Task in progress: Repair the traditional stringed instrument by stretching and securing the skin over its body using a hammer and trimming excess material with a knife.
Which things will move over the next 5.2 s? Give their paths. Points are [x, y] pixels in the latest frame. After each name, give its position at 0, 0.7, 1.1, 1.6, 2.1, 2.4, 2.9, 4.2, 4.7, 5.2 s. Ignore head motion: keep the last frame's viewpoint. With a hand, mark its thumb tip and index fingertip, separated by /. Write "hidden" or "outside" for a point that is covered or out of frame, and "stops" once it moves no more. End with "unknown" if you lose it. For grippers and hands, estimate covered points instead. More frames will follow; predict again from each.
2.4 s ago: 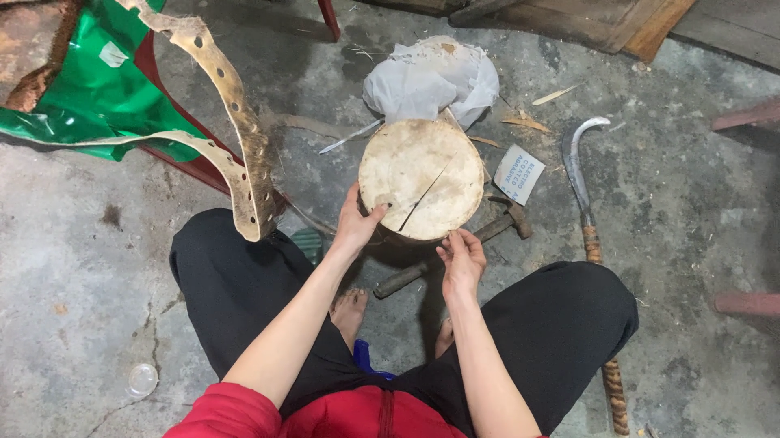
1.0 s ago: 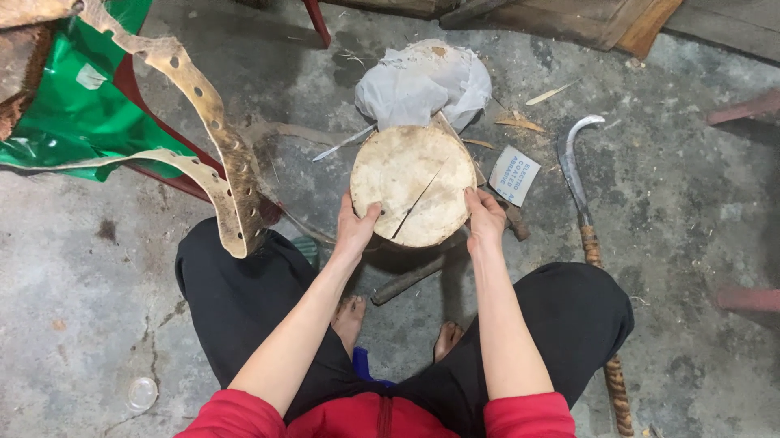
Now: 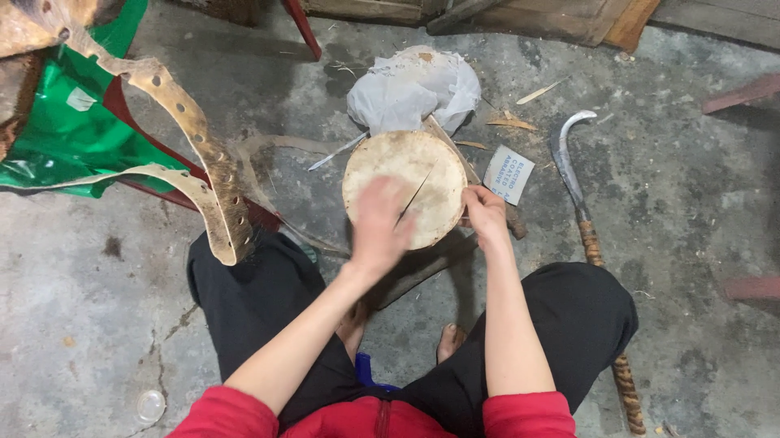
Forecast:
left hand: [415, 212]/[410, 186] [471, 190]/[442, 199] [476, 198]/[442, 204] [454, 189]/[437, 196] [465, 193]/[447, 201] [460, 192]/[440, 200] [458, 190]/[437, 199] [445, 195]/[446, 178] [433, 187]/[441, 179] [433, 186]/[444, 177]
right hand: [466, 191]/[458, 192] [454, 225]/[465, 202] [460, 225]/[469, 202] [442, 229]/[469, 205] [438, 226]/[469, 202] [442, 228]/[466, 206] [440, 221]/[470, 199] [460, 225]/[464, 213] [461, 225]/[467, 216] [447, 208]/[456, 198]

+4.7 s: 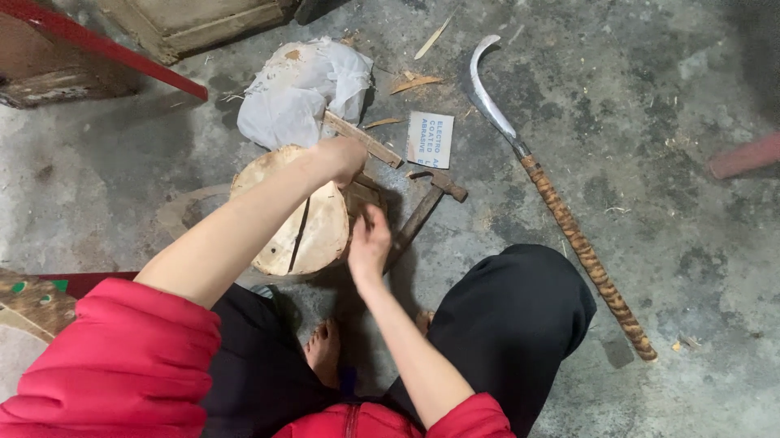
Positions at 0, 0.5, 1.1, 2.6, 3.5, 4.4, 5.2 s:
left hand: [339, 184]/[346, 173] [334, 186]/[343, 171] [339, 191]/[335, 165] [340, 175]/[338, 155] [339, 178]/[335, 152] [344, 170]/[342, 164] [332, 196]/[344, 179]
right hand: [360, 220]/[367, 206] [338, 209]/[344, 195] [354, 202]/[350, 183] [342, 190]/[341, 187] [341, 191]/[343, 198] [346, 200]/[345, 197] [333, 204]/[341, 199]

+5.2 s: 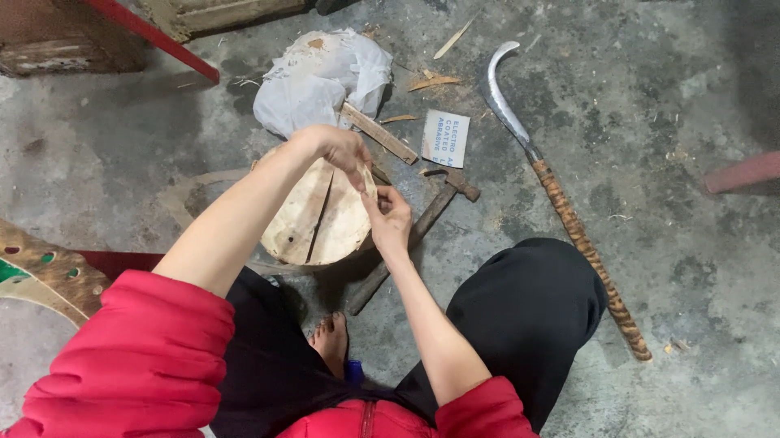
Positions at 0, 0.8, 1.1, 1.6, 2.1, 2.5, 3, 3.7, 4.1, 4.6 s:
claw hammer with wooden handle: [413, 237] [413, 237] [413, 237] [413, 237] [413, 237] [413, 237] [411, 240] [407, 266] [372, 282] [372, 275]
left hand: [359, 187]/[370, 171] [355, 188]/[370, 177] [354, 195]/[367, 183] [362, 180]/[372, 172] [363, 181]/[370, 174] [361, 184]/[370, 175] [364, 179]/[372, 173] [354, 184]/[375, 160] [347, 185]/[363, 164] [348, 181]/[330, 174]
right hand: [362, 194]/[369, 190] [366, 191]/[370, 192] [367, 189]/[371, 191] [367, 190]/[373, 191] [367, 193]/[374, 194] [421, 207]/[416, 211] [410, 228]/[436, 230] [394, 255]/[392, 260] [360, 264]/[361, 273] [361, 258]/[361, 268]

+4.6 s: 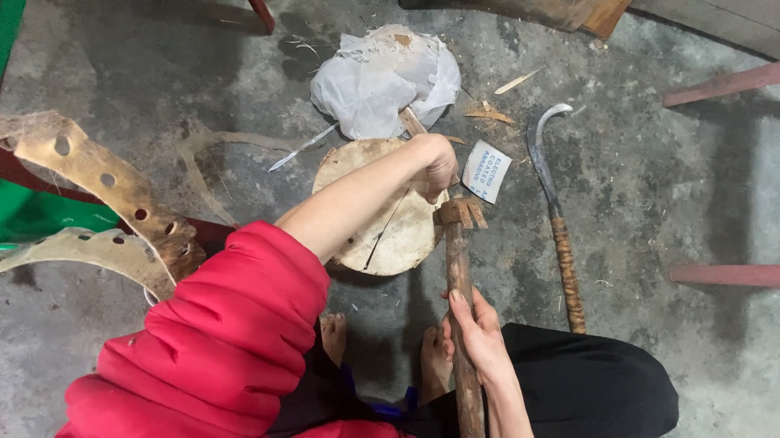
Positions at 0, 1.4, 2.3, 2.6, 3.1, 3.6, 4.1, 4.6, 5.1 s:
claw hammer with wooden handle: [462, 313] [466, 305] [463, 305] [463, 304] [502, 298] [494, 315] [500, 352] [487, 353] [482, 360]
left hand: [434, 204]/[423, 193] [423, 192]/[452, 190] [427, 198]/[424, 195] [422, 193]/[426, 187] [435, 202]/[449, 188] [444, 155]/[445, 147] [440, 218]/[438, 215] [439, 219]/[456, 195] [438, 225]/[455, 189]
right hand: [453, 292]/[440, 298] [458, 285]/[446, 296] [453, 286]/[448, 297] [453, 285]/[443, 295] [505, 268]/[489, 274] [499, 270]/[482, 277] [499, 296]/[484, 300] [482, 297]/[468, 302] [478, 301]/[464, 308]

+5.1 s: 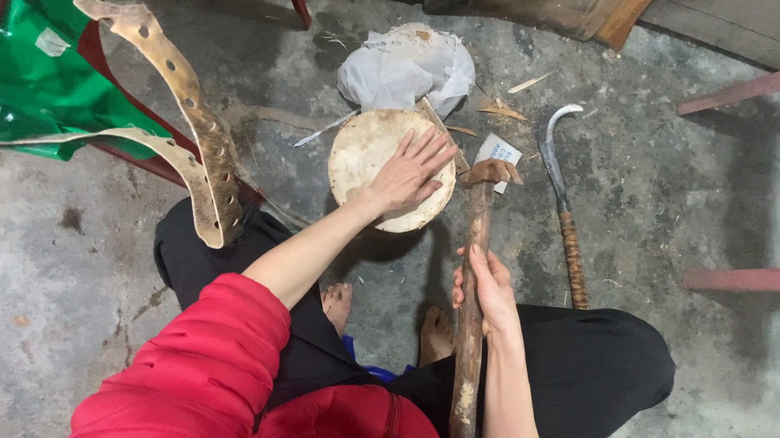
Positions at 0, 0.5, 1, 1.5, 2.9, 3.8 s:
claw hammer with wooden handle: [472, 293] [461, 288] [461, 279] [458, 271] [463, 270] [464, 275]
left hand: [442, 185]/[458, 150] [425, 179]/[446, 158] [422, 178]/[444, 161] [420, 179]/[441, 162] [423, 180]/[446, 159] [424, 185]/[447, 163]
right hand: [472, 244]/[459, 253] [459, 241]/[444, 251] [456, 235]/[441, 248] [453, 233]/[441, 247] [461, 235]/[446, 245] [460, 245]/[446, 252]

